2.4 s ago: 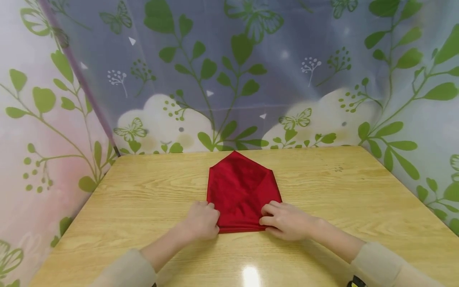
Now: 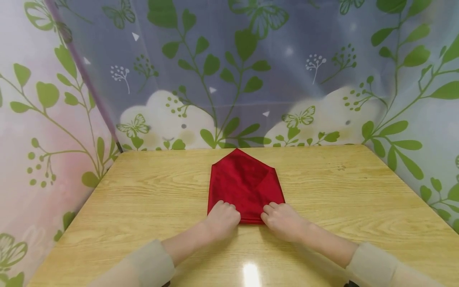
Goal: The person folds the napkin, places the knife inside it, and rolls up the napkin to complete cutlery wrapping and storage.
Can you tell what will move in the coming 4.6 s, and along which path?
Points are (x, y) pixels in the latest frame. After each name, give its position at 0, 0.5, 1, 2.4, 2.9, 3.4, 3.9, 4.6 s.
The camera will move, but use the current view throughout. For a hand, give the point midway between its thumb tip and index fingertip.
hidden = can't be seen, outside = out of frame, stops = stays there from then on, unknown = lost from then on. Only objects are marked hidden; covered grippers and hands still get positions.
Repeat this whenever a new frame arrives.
left hand: (229, 218) (230, 218) (228, 211) (228, 209) (228, 207) (232, 205) (233, 212) (232, 209)
right hand: (268, 215) (267, 215) (265, 209) (261, 207) (264, 210) (263, 209) (260, 211) (261, 207)

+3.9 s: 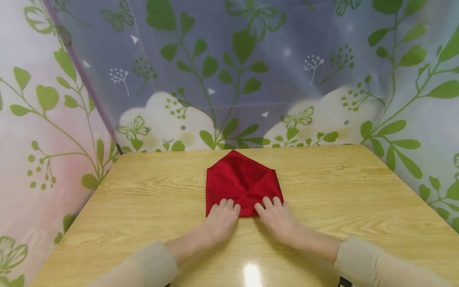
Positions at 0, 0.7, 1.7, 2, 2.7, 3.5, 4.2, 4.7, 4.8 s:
left hand: (233, 213) (231, 210) (233, 205) stops
right hand: (260, 211) (260, 207) (260, 202) (261, 200) (261, 198) (260, 202) stops

